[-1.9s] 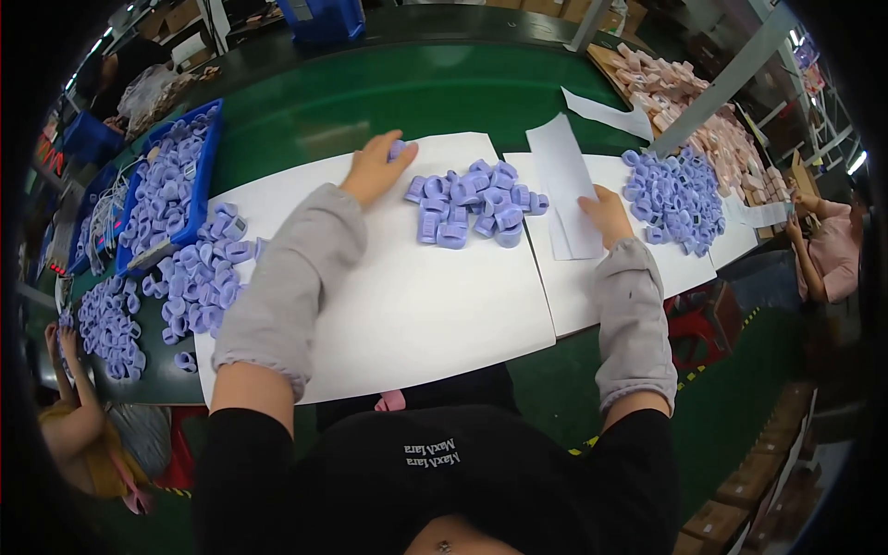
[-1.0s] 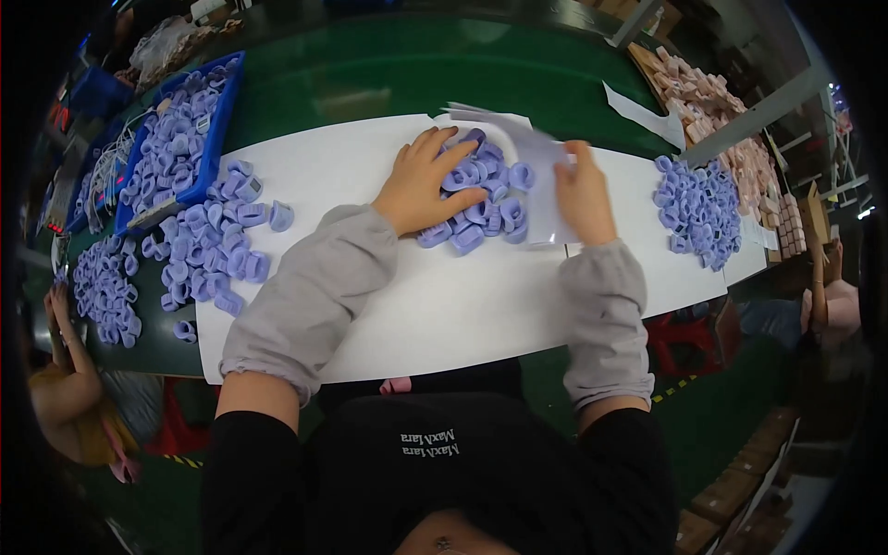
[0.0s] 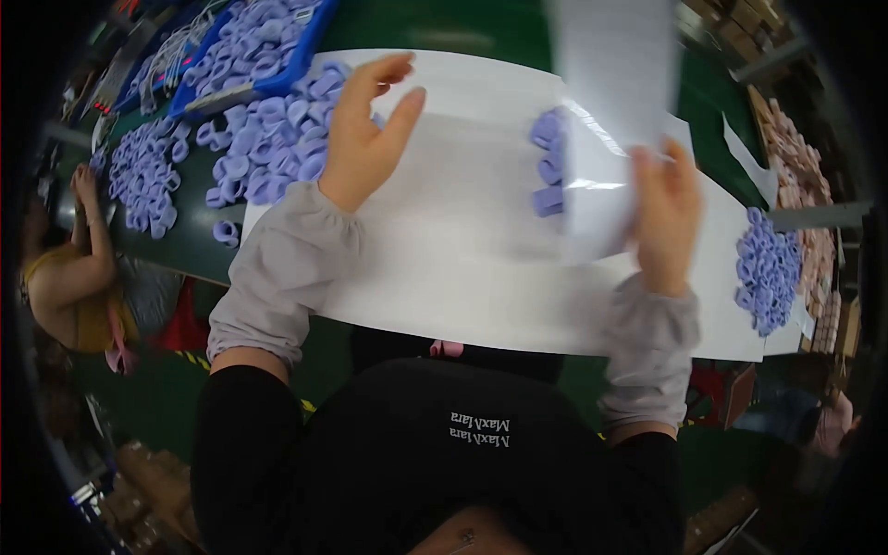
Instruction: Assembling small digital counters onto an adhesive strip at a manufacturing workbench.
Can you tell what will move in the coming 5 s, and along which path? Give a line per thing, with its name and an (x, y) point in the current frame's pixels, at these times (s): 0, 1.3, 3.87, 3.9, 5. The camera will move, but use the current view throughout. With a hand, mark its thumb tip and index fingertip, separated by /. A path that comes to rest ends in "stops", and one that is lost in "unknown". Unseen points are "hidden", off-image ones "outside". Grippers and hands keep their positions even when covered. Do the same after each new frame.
glossy white film strip: (613, 118) (455, 136) (453, 110) stops
lavender digital finger counter: (376, 132) (376, 132) (484, 177) (484, 176) hidden
lavender digital finger counter: (342, 122) (342, 122) (342, 122) (342, 122) (410, 128)
left hand: (425, 108)/(429, 76) (466, 222)/(480, 189) (476, 198)/(476, 176) (476, 198)/(476, 176) (405, 139)/(405, 126)
right hand: (632, 157)/(639, 143) (501, 223)/(493, 203) (498, 191)/(499, 184) (498, 191)/(499, 184) (523, 171)/(533, 129)

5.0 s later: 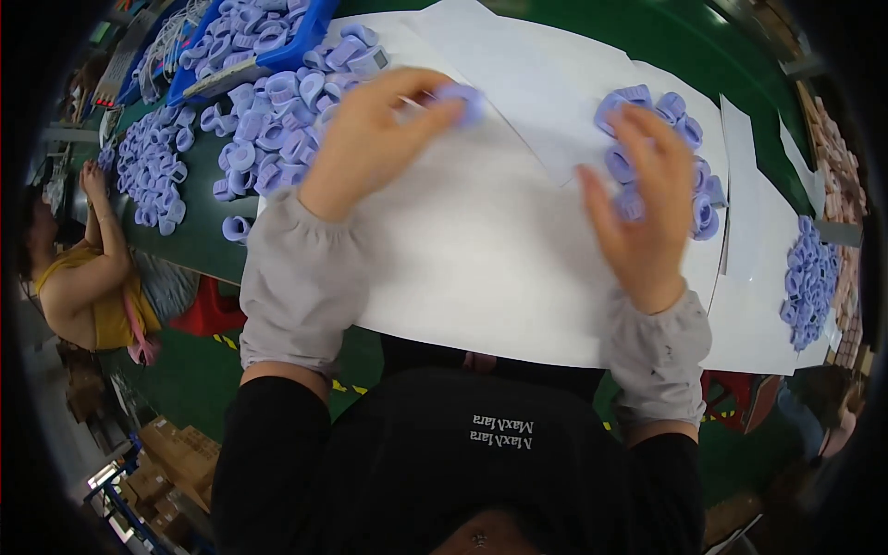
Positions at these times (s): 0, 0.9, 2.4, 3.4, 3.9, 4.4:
glossy white film strip: (516, 83) (516, 83) (487, 103) (500, 101) stops
lavender digital finger counter: (457, 104) (539, 164) (523, 171) (551, 170) (561, 177) (560, 176)
left hand: (449, 117)/(449, 100) (526, 192)/(553, 178) (512, 216)/(510, 169) (533, 198)/(544, 167) stops
right hand: (597, 166)/(617, 118) (578, 206)/(567, 136) (539, 211)/(533, 196) (579, 199)/(580, 190) stops

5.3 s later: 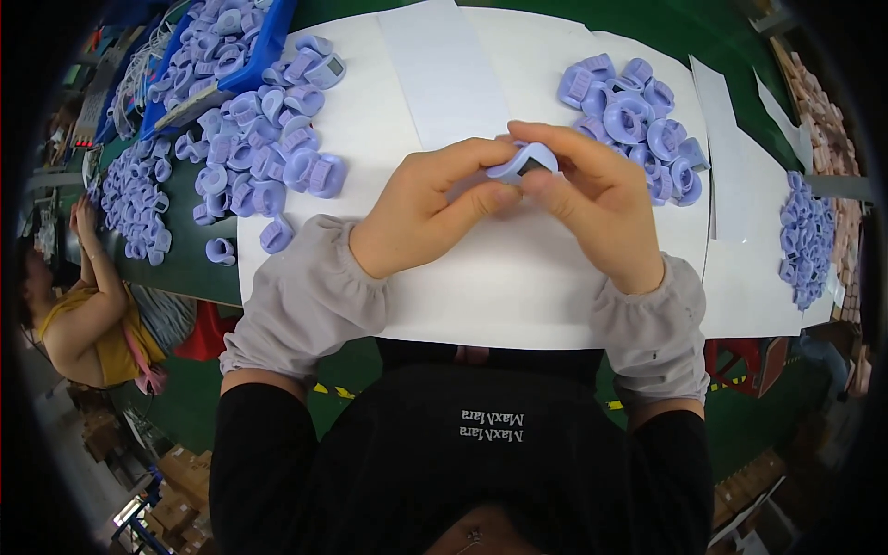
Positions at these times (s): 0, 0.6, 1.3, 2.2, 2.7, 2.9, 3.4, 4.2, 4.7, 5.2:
glossy white film strip: (447, 86) (447, 86) (447, 86) (447, 86) (452, 135) (437, 63) (457, 55) (435, 56) (449, 89) (449, 89)
lavender digital finger counter: (526, 164) (660, 101) hidden hidden hidden hidden hidden hidden hidden hidden
lavender digital finger counter: hidden hidden (483, 112) (509, 133) (458, 77) (467, 86) (456, 80) (453, 79) (486, 114) (514, 147)
left hand: (512, 198)/(520, 162) (337, 172)/(317, 158) (465, 108)/(461, 82) (504, 155)/(518, 149) (453, 99)/(477, 87) (462, 108)/(483, 90) (481, 127)/(471, 86) (485, 125)/(471, 85) (481, 140)/(492, 124) (509, 175)/(516, 157)
right hand: (531, 182)/(521, 142) (660, 117)/(657, 97) (646, 86)/(656, 64) (511, 158)/(505, 91) (489, 208)/(476, 182) (488, 209)/(478, 185) (522, 149)/(522, 131) (521, 152)/(521, 145) (538, 169)/(544, 160) (529, 169)/(537, 161)

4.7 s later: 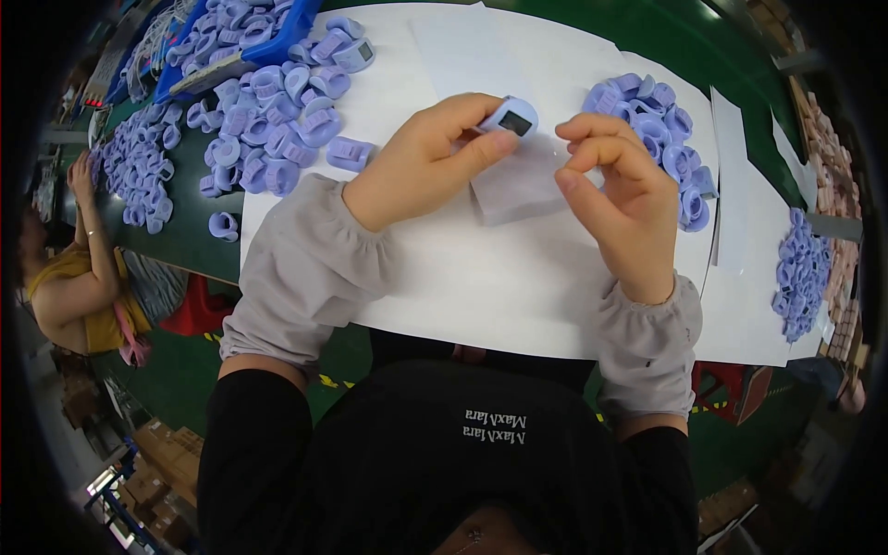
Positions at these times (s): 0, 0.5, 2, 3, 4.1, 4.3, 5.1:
lavender digital finger counter: (511, 119) (537, 156) (683, 125) hidden hidden hidden hidden
lavender digital finger counter: (350, 154) (350, 154) (349, 152) (541, 155) (494, 138) (504, 156) (504, 142)
left hand: (504, 144)/(515, 130) (529, 183)/(536, 165) (351, 156)/(345, 126) (522, 174)/(538, 144) (494, 189)/(483, 143) (497, 201)/(492, 155) (497, 175)/(492, 141)
right hand: (558, 181)/(565, 172) (550, 180)/(559, 173) (676, 133)/(690, 115) (555, 185)/(546, 118) (542, 189)/(534, 163) (541, 188)/(535, 170) (539, 196)/(539, 177)

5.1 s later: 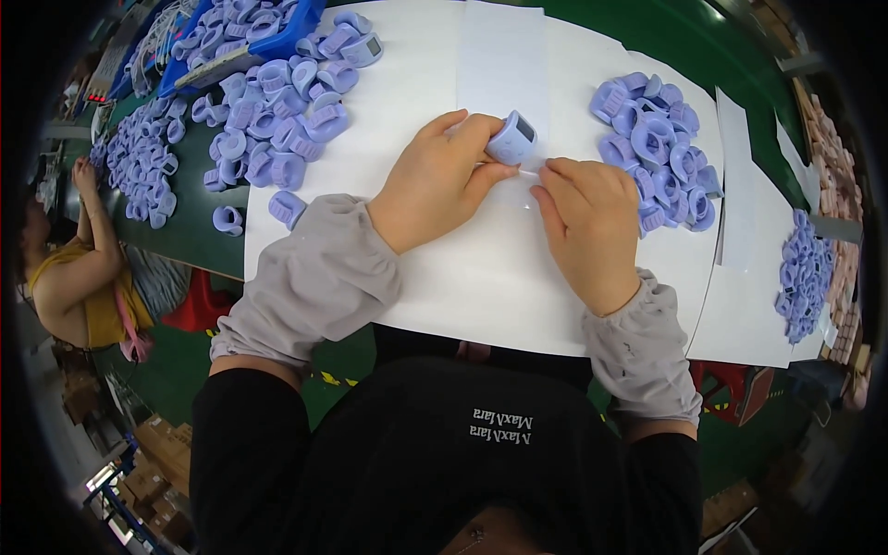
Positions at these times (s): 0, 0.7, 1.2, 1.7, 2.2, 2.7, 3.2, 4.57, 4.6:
lavender digital finger counter: (512, 139) (507, 124) (511, 122) (534, 144) (536, 147) (536, 149) (548, 158) hidden hidden
lavender digital finger counter: (326, 121) (326, 121) (326, 121) (326, 121) (326, 121) (326, 121) (326, 121) (541, 142) (538, 137)
left hand: (504, 172)/(500, 137) (515, 168)/(504, 125) (516, 160)/(504, 121) (518, 162)/(529, 142) (520, 167)/(532, 142) (519, 167)/(531, 144) (525, 185)/(530, 155) (531, 153)/(552, 145) (530, 153)/(550, 146)
right hand: (546, 193)/(546, 174) (548, 182)/(543, 163) (547, 181)/(549, 171) (561, 166)/(566, 158) (553, 168)/(557, 160) (550, 166)/(557, 161) (561, 165)/(554, 135) (530, 183)/(541, 124) (537, 184)/(545, 125)

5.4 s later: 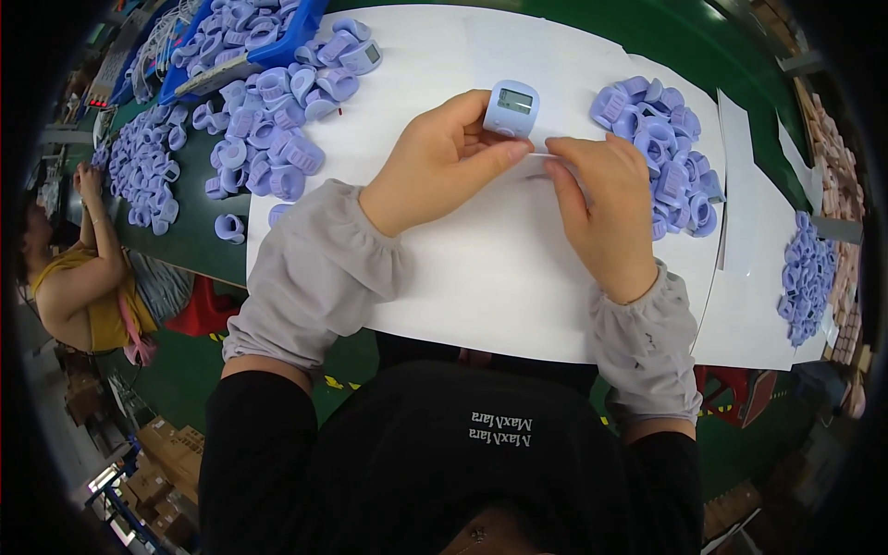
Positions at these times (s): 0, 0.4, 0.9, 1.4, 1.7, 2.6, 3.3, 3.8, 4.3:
glossy white film strip: (502, 72) (492, 72) (489, 69) (499, 101) stops
lavender digital finger counter: (512, 110) (503, 101) (507, 101) (534, 147) (546, 158) (545, 159) (668, 143) hidden hidden
lavender digital finger counter: hidden hidden hidden hidden hidden hidden hidden (508, 130) (543, 155)
left hand: (521, 146)/(525, 117) (515, 136)/(513, 114) (517, 140)/(516, 112) (528, 169)/(534, 149) (537, 189)/(544, 159) (533, 188)/(544, 157) (437, 94)/(418, 69) (505, 126)/(510, 123) (535, 182)/(561, 152)
right hand: (557, 171)/(551, 149) (557, 168)/(550, 152) (554, 173)/(553, 161) (572, 184)/(578, 173) (562, 184)/(569, 175) (564, 185)/(567, 175) (654, 149)/(669, 120) (544, 183)/(552, 141) (551, 183)/(555, 127)

